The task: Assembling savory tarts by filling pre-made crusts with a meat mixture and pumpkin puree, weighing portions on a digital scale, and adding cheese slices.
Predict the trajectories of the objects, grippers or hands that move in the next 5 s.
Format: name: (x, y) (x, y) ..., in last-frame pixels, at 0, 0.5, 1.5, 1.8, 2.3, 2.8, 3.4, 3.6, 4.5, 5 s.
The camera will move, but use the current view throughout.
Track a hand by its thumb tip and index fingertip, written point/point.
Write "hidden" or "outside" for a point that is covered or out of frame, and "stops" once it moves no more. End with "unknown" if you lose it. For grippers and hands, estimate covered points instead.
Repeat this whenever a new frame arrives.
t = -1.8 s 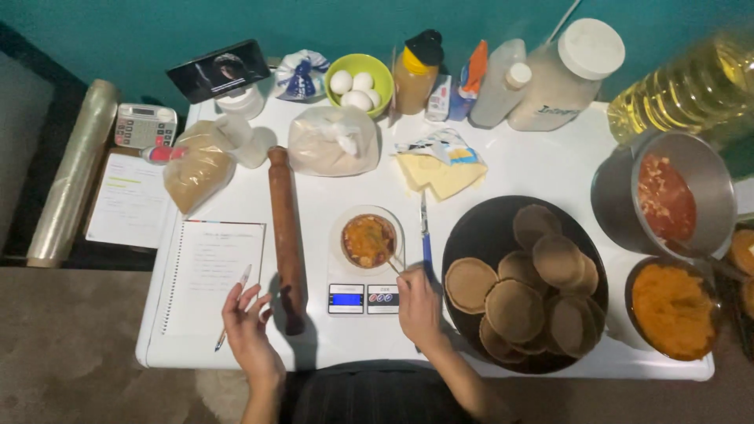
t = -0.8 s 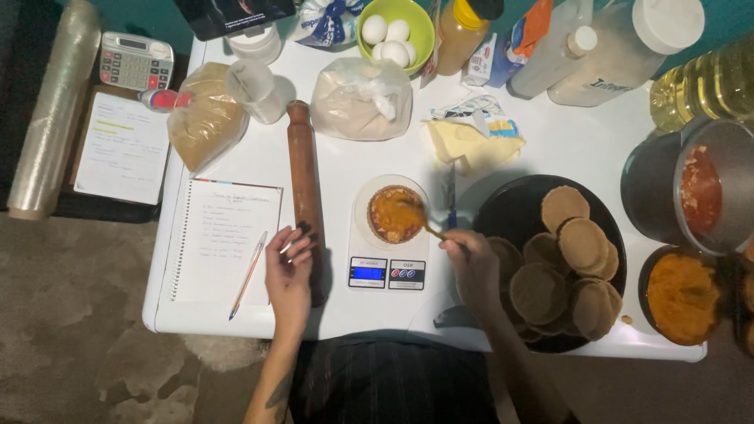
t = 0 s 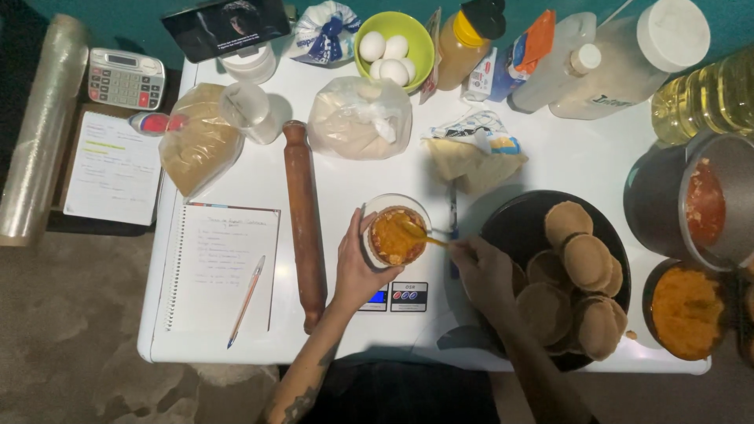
metal spoon: (425, 238) (418, 228) (430, 227) (427, 252) (426, 256) (436, 244) (437, 233) (436, 221) (422, 225) (432, 229)
right hand: (450, 250)/(450, 252) (446, 236)/(447, 234) (452, 233)/(452, 237) (457, 265)/(455, 268) (456, 259)/(453, 261) (466, 231)/(462, 229) (458, 222)/(458, 223) (461, 221)/(460, 217) (438, 223)/(439, 222) (458, 231)/(457, 232)

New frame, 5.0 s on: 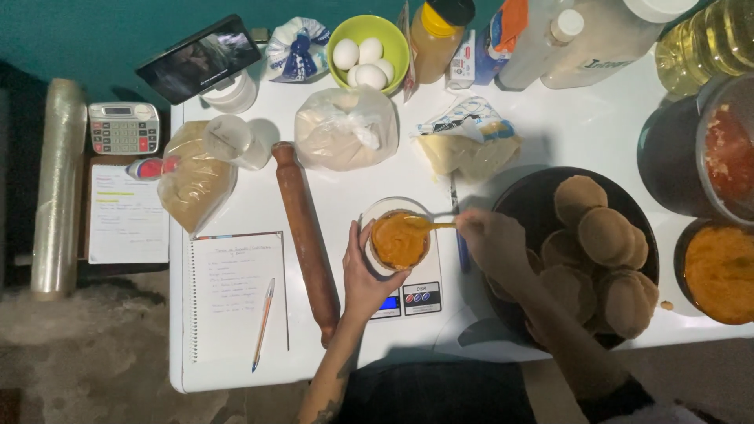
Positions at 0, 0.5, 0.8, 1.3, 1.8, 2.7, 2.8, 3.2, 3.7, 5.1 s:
metal spoon: (431, 225) (424, 234) (425, 251) (426, 225) (411, 241) (441, 241) (434, 227) (412, 214) (404, 242) (439, 247)
right hand: (458, 222)/(458, 224) (450, 242)/(446, 237) (454, 246)/(455, 248) (446, 231)/(445, 232) (437, 238)/(437, 239) (467, 238)/(463, 240) (459, 232)/(456, 233) (429, 211)/(428, 211) (425, 239)/(420, 237) (469, 269)/(460, 268)

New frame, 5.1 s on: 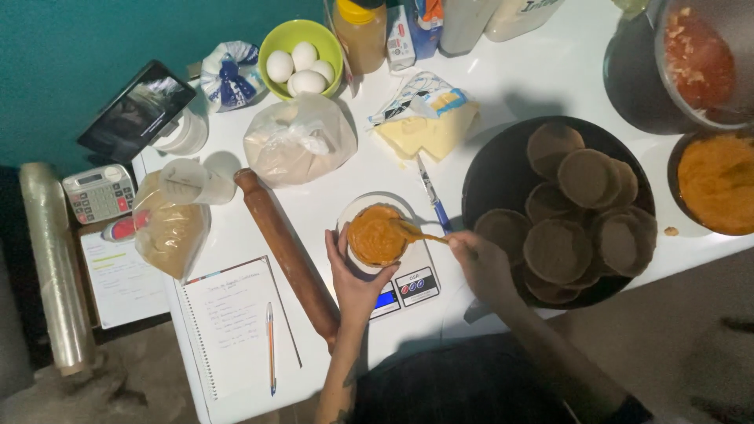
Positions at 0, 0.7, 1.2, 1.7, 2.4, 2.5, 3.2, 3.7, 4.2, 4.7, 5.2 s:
metal spoon: (422, 234) (594, 250) outside outside hidden hidden hidden hidden hidden hidden hidden
tart topped with pumpkin puree: (377, 234) (373, 232) (373, 232) (373, 232) (373, 232) (373, 232) (377, 228) (390, 231) (443, 237) (480, 240) (390, 235)
left hand: (398, 267)/(328, 230) (294, 341)/(279, 339) (282, 338)/(267, 331) (386, 335)/(369, 324) (364, 389)/(342, 378) (354, 389)/(332, 374) (326, 245)/(332, 226) (308, 238)/(344, 224) (311, 223)/(376, 196) (322, 211)/(401, 182) (314, 225)/(348, 211)
right hand: (454, 248)/(448, 250) (602, 284)/(579, 283) outside outside (530, 247)/(551, 183) (454, 266)/(457, 194) (415, 201)/(406, 196) (433, 199)/(414, 203) (500, 227)/(484, 221) (554, 242)/(533, 234) (424, 231)/(414, 219)

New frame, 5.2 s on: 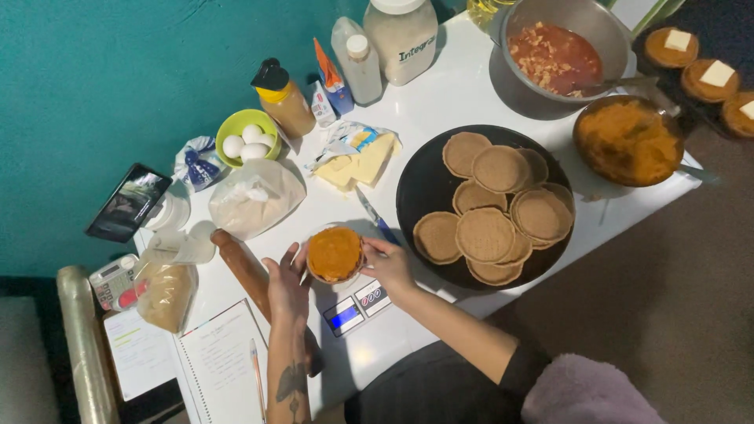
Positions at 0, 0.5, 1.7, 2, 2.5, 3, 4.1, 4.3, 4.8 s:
metal spoon: hidden hidden (648, 140) (643, 139) (639, 145) (357, 258) (351, 250) stops
tart topped with pumpkin puree: (335, 254) (330, 255) (320, 252) stops
left hand: (263, 258)/(298, 244) (262, 247)/(288, 236) (338, 317)/(347, 295) (349, 328)/(357, 302) (299, 411)/(303, 379) (251, 423)/(263, 401) (236, 399)/(254, 378) stops
right hand: (366, 245)/(359, 238) (362, 260)/(357, 251) (678, 171)/(675, 171) (660, 168)/(656, 170) (645, 176)/(648, 186) (387, 276)/(386, 277) (376, 262)/(377, 272) (377, 256)/(376, 267) (372, 255)/(377, 262)

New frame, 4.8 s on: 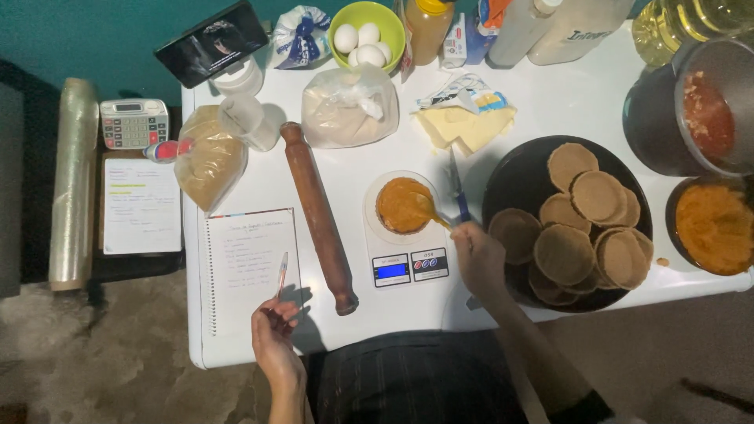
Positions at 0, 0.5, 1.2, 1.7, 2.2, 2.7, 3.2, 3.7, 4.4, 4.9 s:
metal spoon: (434, 213) (435, 216) (424, 216) (420, 197) (416, 179) (424, 196) (427, 193) (422, 220) (411, 206) (440, 192)
left hand: (256, 313)/(277, 299) (253, 311)/(274, 297) (247, 309)/(269, 295) (241, 308)/(262, 294) (240, 303)/(262, 289) (248, 294)/(269, 283) (248, 290)/(271, 279) (256, 286)/(276, 277) (257, 283)/(279, 273) (262, 283)/(283, 274)
right hand: (455, 234)/(453, 241) (459, 232)/(456, 242) (455, 215)/(456, 216) (444, 193)/(449, 192) (438, 182)/(446, 184) (446, 210)/(444, 226) (448, 200)/(449, 214) (443, 234)/(445, 247) (434, 215)/(430, 226) (460, 206)/(458, 216)

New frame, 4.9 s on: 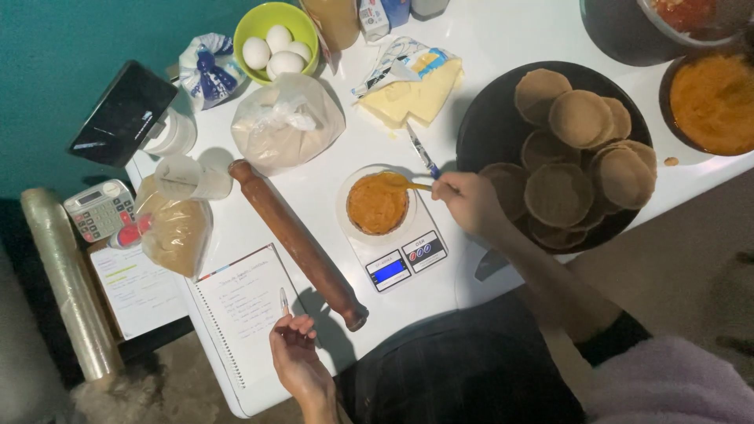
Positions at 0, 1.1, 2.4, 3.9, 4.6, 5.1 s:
metal spoon: (408, 184) (568, 144) outside hidden hidden hidden
blue-handled knife: (425, 157) (425, 157) (425, 157) (446, 128) (434, 127) (433, 126)
left hand: (271, 334)/(289, 317) (311, 319)/(327, 304) (476, 297)/(483, 281) (415, 187)/(411, 170) (415, 139)/(405, 129) (413, 136)/(404, 127)
right hand: (435, 188)/(438, 198) (599, 181)/(596, 182) outside (471, 163)/(458, 134) (471, 157)/(446, 131) (469, 156)/(445, 128)

